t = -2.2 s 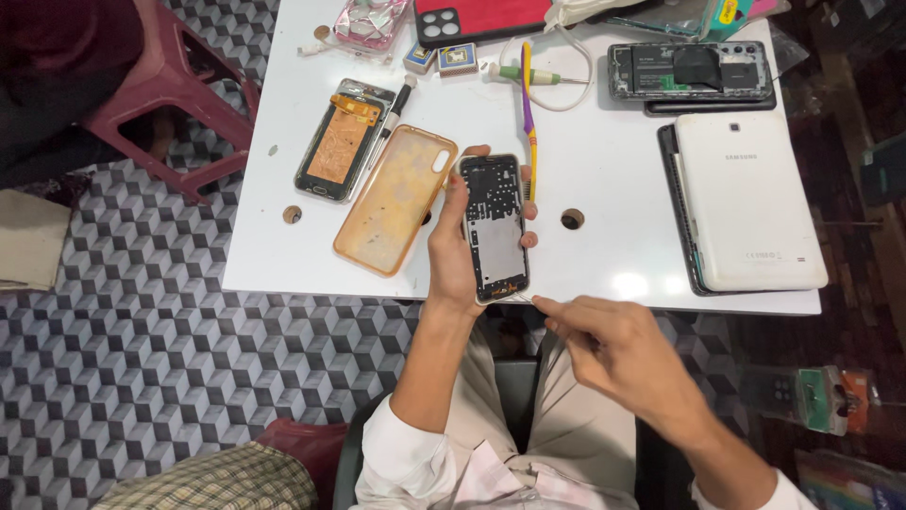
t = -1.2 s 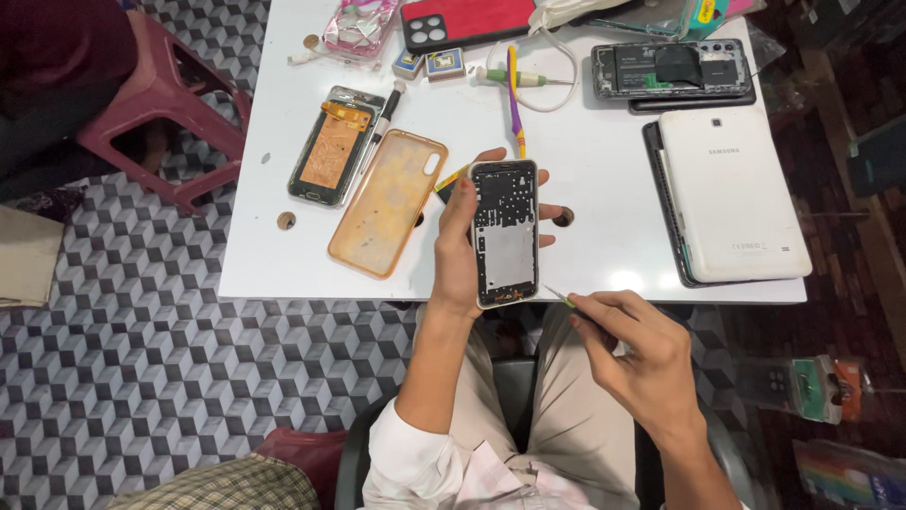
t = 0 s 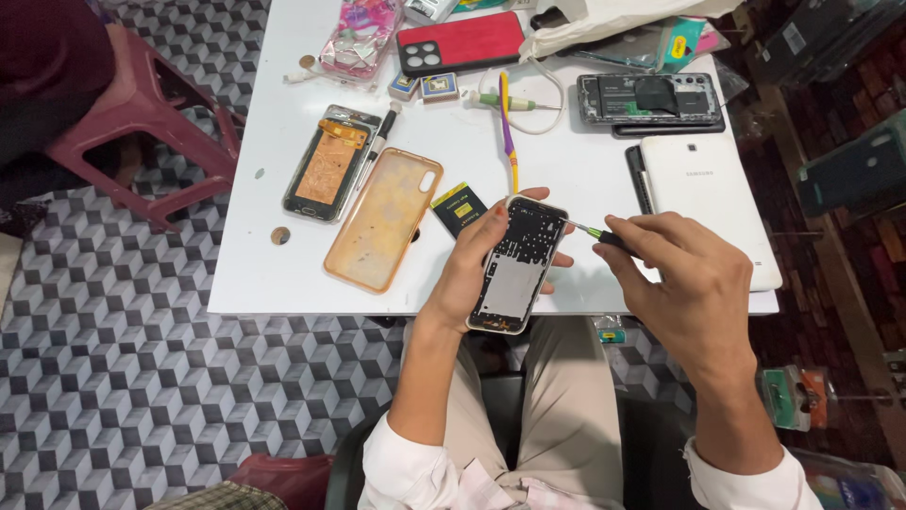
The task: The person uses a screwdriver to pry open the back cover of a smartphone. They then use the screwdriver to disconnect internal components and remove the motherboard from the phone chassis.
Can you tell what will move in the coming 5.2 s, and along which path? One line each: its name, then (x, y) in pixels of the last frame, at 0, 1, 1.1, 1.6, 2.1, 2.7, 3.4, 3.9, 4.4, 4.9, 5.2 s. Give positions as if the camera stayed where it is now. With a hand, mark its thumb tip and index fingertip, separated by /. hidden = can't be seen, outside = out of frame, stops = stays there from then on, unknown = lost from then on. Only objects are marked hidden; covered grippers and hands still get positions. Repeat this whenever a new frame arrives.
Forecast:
smartphone body with motherboard: (517, 265) (524, 272) (523, 271) (527, 272) (524, 269) (522, 272) (526, 276) (525, 268) (531, 273) (534, 283) (536, 281)
silver phone chassis frame: (517, 265) (524, 272) (523, 271) (527, 272) (524, 269) (522, 272) (526, 276) (525, 268) (531, 273) (534, 283) (536, 281)
green and black screwdriver: (620, 242) (608, 250) (582, 233) (620, 199) (608, 224) (578, 205) (615, 171) (642, 191) (632, 220) (620, 190) (617, 187)
left hand: (497, 210)/(544, 193) (526, 222)/(564, 209) (526, 221)/(565, 209) (517, 211)/(562, 205) (508, 208)/(550, 189) (516, 216)/(554, 206) (522, 217)/(566, 213) (510, 216)/(554, 199) (526, 220)/(566, 208) (536, 226)/(579, 228) (537, 225)/(582, 228)
right hand: (604, 246)/(609, 220) (590, 255)/(592, 241) (588, 247)/(585, 236) (599, 220)/(584, 203) (583, 228)/(582, 212) (589, 209)/(578, 201) (592, 202)/(574, 186) (619, 204)/(615, 190) (604, 219)/(602, 213) (594, 211)/(603, 199) (594, 208)/(598, 194)

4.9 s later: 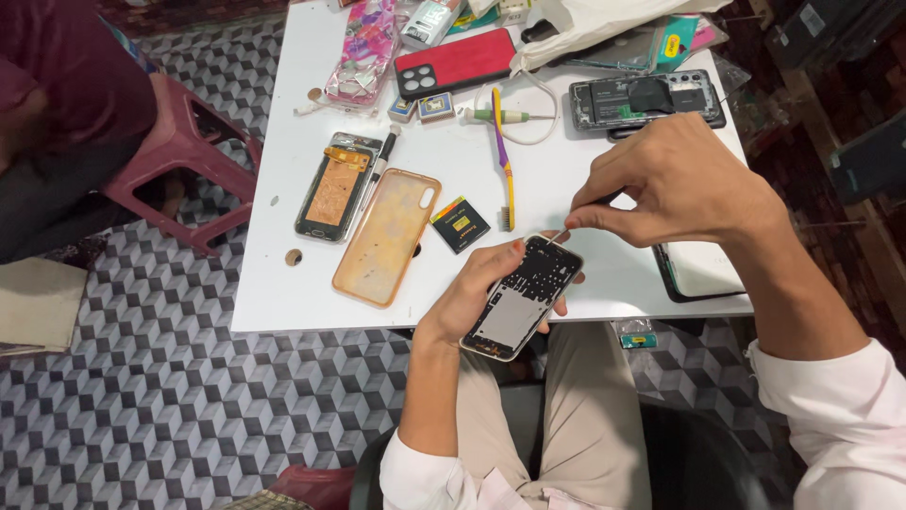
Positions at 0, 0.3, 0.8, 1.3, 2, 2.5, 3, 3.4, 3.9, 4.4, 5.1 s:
green and black screwdriver: (600, 203) (599, 200) (596, 202) (659, 260) (633, 243) (602, 250) (622, 211) (662, 201) (610, 271) (610, 261) (620, 244)
left hand: (518, 242)/(567, 241) (519, 240)/(571, 241) (519, 242)/(568, 247) (508, 234)/(555, 229) (518, 236)/(560, 230) (511, 224)/(553, 214) (523, 236)/(561, 227) (500, 229)/(549, 216) (490, 230)/(546, 209) (499, 234)/(551, 218) (513, 238)/(558, 234)
right hand: (575, 224)/(584, 212) (576, 221)/(580, 207) (576, 230)/(577, 213) (618, 253)/(639, 249) (607, 254)/(615, 243) (579, 247)/(598, 240) (600, 232)/(605, 207) (624, 206)/(619, 191) (600, 274)/(599, 249) (619, 280)/(599, 251) (612, 251)/(587, 234)

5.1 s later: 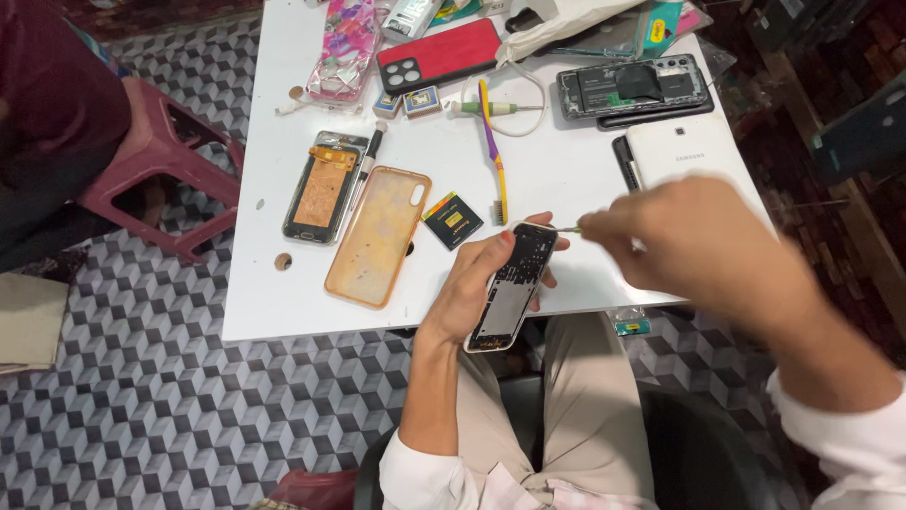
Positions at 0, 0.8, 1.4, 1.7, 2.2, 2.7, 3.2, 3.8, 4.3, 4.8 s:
smartphone body with motherboard: (512, 288) (500, 266) (517, 290) (494, 243) (471, 226) (490, 227) (495, 232) (497, 234) (500, 240) (479, 233)
silver phone chassis frame: (512, 288) (500, 266) (517, 290) (494, 243) (471, 226) (490, 227) (495, 232) (497, 234) (500, 240) (479, 233)
green and black screwdriver: (612, 234) (653, 260) (603, 230) (596, 190) (569, 296) (632, 298) (612, 314) (599, 313) (602, 282) (581, 336)
left hand: (504, 233)/(548, 227) (443, 237)/(475, 181) (393, 302)/(469, 275) (467, 212)/(528, 192) (423, 215)/(480, 181) (435, 204)/(501, 172) (439, 210)/(504, 176) (451, 207)/(511, 179) (449, 207)/(512, 189) (430, 216)/(481, 186)
right hand: (605, 240)/(578, 224) (632, 259)/(636, 214) (556, 264)/(559, 216) (560, 187)/(572, 152) (562, 308)/(544, 278) (641, 288)/(651, 293) (574, 307)/(567, 295) (558, 315)/(552, 303) (553, 293)/(549, 292) (529, 306)/(527, 302)

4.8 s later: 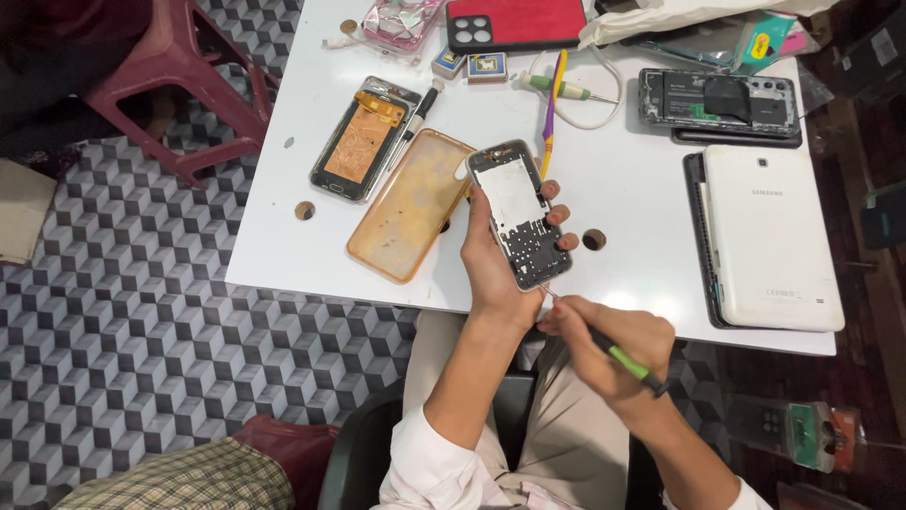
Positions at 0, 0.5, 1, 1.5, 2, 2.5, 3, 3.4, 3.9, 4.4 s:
smartphone body with motherboard: (520, 215) (522, 219) (531, 223) (529, 235) (535, 235) (534, 236) (541, 240) (544, 236) (539, 234) (532, 232)
silver phone chassis frame: (520, 215) (522, 219) (531, 223) (529, 235) (535, 235) (534, 236) (541, 240) (544, 236) (539, 234) (532, 232)
green and black screwdriver: (609, 346) (632, 325) (645, 352) (663, 318) (641, 331) (633, 333) (639, 332) (640, 337) (633, 334) (634, 342)
left hand: (470, 187)/(532, 165) (477, 192)/(534, 166) (479, 187)/(543, 166) (477, 191)/(513, 150) (486, 194)/(523, 149) (496, 196)/(529, 156) (504, 194)/(550, 171) (544, 210)/(552, 149) (534, 234)/(550, 183) (534, 240)/(522, 151)
right hand: (560, 303)/(556, 298) (574, 297)/(564, 300) (683, 412)/(616, 326) (607, 317)/(617, 304) (589, 322)/(595, 317) (579, 323)/(581, 314) (574, 335)/(575, 330) (596, 328)/(578, 310) (584, 326)/(586, 324) (588, 321)/(586, 322)

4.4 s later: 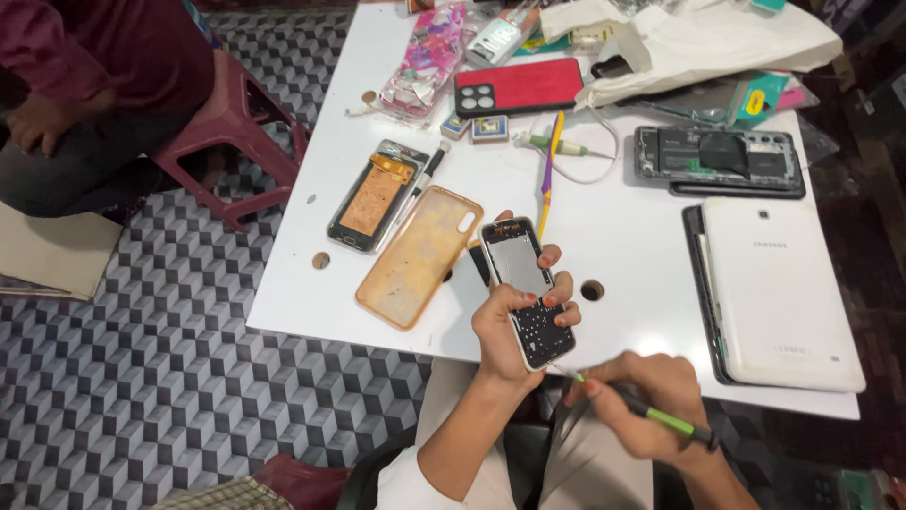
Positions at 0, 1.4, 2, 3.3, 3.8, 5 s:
smartphone body with motherboard: (528, 292) (535, 297) (560, 303) (609, 294) (588, 292) (578, 288)
silver phone chassis frame: (528, 292) (535, 297) (560, 303) (609, 294) (588, 292) (578, 288)
green and black screwdriver: (637, 405) (667, 391) (670, 317) hidden hidden hidden
left hand: (529, 300)/(518, 216) (531, 284)/(540, 217) (514, 260)/(567, 223) (555, 268)/(567, 274) (536, 252)/(568, 269) (535, 258)/(561, 256)
right hand: (589, 382)/(588, 382) (693, 471)/(604, 363) (684, 325)/(676, 311) (653, 298)/(624, 275) (621, 301)/(627, 330) (609, 300)/(617, 335)

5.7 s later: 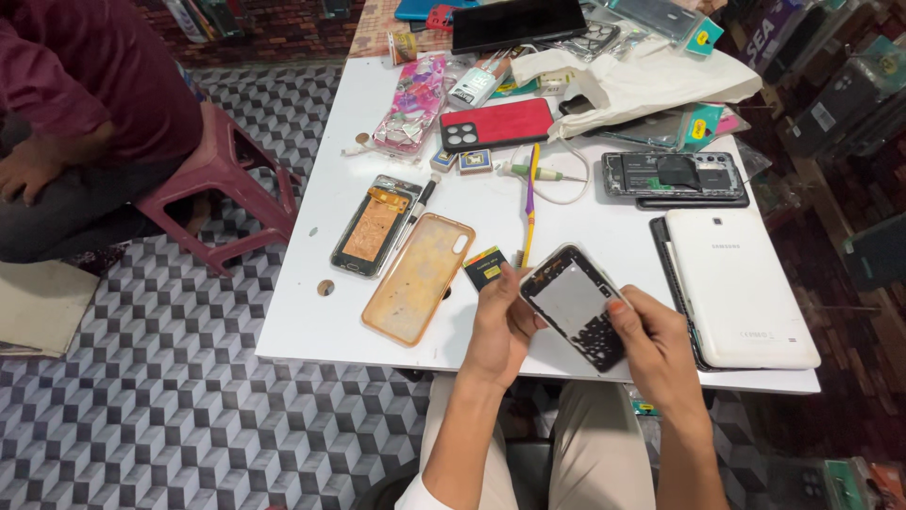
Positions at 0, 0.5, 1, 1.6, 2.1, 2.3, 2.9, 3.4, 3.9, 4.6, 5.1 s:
smartphone body with motherboard: (578, 307) (581, 312) (581, 328) (567, 330) (567, 298) (562, 299) (572, 315) (577, 319) (601, 306) (651, 280) (662, 278)
silver phone chassis frame: (578, 307) (581, 312) (581, 328) (567, 330) (567, 298) (562, 299) (572, 315) (564, 287) (563, 281) (565, 290) (574, 299)
green and black screwdriver: hidden (618, 289) (625, 304) (618, 305) (654, 238) (596, 272) (568, 286) (579, 273) (635, 277) (756, 273) (761, 280)
left hand: (503, 263)/(555, 268) (509, 262)/(553, 273) (546, 270)/(546, 313) (520, 266)/(543, 293) (506, 277)/(541, 261) (496, 269)/(540, 261) (511, 285)/(554, 287) (513, 281)/(544, 284) (505, 274)/(536, 261) (496, 282)/(530, 266) (504, 286)/(541, 271)
right hand: (614, 301)/(619, 332) (618, 298)/(632, 334) (597, 316)/(620, 332) (578, 323)/(608, 326) (572, 278)/(628, 250) (528, 337)/(565, 264) (522, 352)/(539, 286) (537, 333)/(559, 306) (571, 328)/(607, 313) (713, 326)/(740, 321) (723, 329)/(747, 335)

